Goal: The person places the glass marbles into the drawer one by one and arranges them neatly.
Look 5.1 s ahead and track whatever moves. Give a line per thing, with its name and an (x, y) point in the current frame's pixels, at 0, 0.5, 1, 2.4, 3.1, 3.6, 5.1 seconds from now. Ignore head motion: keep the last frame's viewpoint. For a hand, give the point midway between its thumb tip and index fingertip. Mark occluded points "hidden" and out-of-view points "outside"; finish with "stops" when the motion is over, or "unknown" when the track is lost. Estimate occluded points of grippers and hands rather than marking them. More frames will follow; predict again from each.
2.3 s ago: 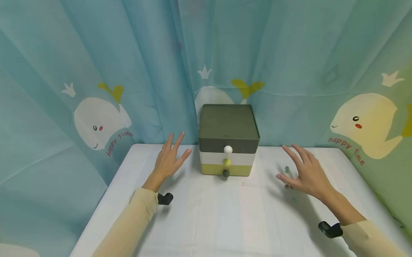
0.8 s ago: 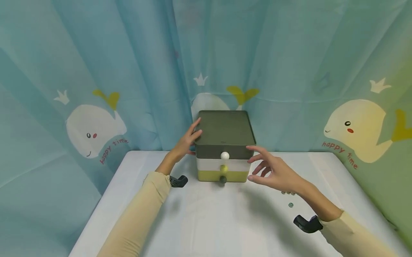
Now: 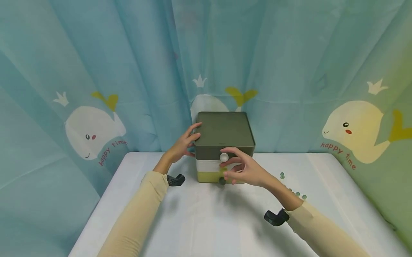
dark green drawer with white knob: (224, 153) (224, 153) (225, 153) (226, 159) (226, 165) (226, 172) (226, 175)
right hand: (223, 163) (221, 162) (221, 161) (225, 173) (226, 185) (225, 196) (248, 207)

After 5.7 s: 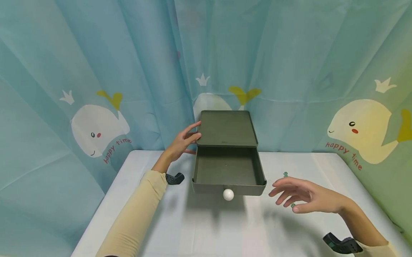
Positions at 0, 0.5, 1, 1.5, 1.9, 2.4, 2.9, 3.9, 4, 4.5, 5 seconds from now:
green glass marble: (307, 197) (307, 197) (307, 197) (307, 197) (307, 197) (307, 196) (307, 196) (308, 194) (308, 191) (307, 177) (302, 161)
right hand: (284, 199) (297, 187) (304, 188) (310, 196) (309, 199) (310, 200) (310, 200) (311, 197) (311, 194) (310, 180) (304, 164)

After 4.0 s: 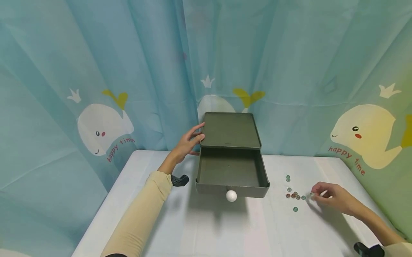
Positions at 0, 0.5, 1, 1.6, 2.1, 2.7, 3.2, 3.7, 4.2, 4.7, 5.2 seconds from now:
green glass marble: (312, 194) (311, 180) (305, 163) (291, 145) (269, 141) (241, 146) (219, 157) (211, 163) (210, 165) (207, 178) hidden
right hand: (314, 197) (313, 183) (308, 167) (294, 150) (272, 145) (242, 149) (221, 159) (214, 166) (211, 166) (207, 165) (209, 158)

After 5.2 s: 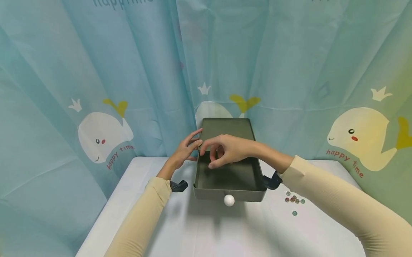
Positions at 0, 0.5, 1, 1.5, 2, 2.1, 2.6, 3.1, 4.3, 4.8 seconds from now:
right hand: (206, 162) (220, 155) (244, 148) (265, 147) (281, 153) (284, 154) (290, 162) (289, 168) (288, 182) (289, 184)

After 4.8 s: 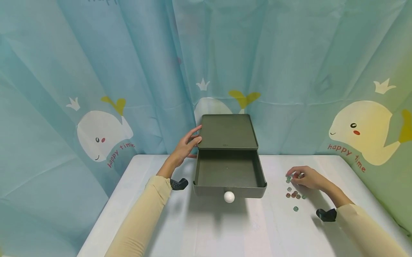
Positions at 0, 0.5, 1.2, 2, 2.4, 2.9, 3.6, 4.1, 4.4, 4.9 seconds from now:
green glass marble: (288, 177) (289, 178) (289, 177) (290, 173) (291, 167) (292, 157) (291, 148) (286, 143) (281, 140) (271, 135)
right hand: (290, 180) (290, 181) (292, 180) (292, 175) (294, 170) (296, 160) (294, 152) (289, 147) (285, 143) (275, 138)

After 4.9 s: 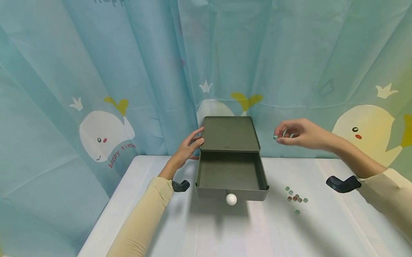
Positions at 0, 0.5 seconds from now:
green glass marble: (276, 137) (259, 134)
right hand: (278, 141) (262, 137)

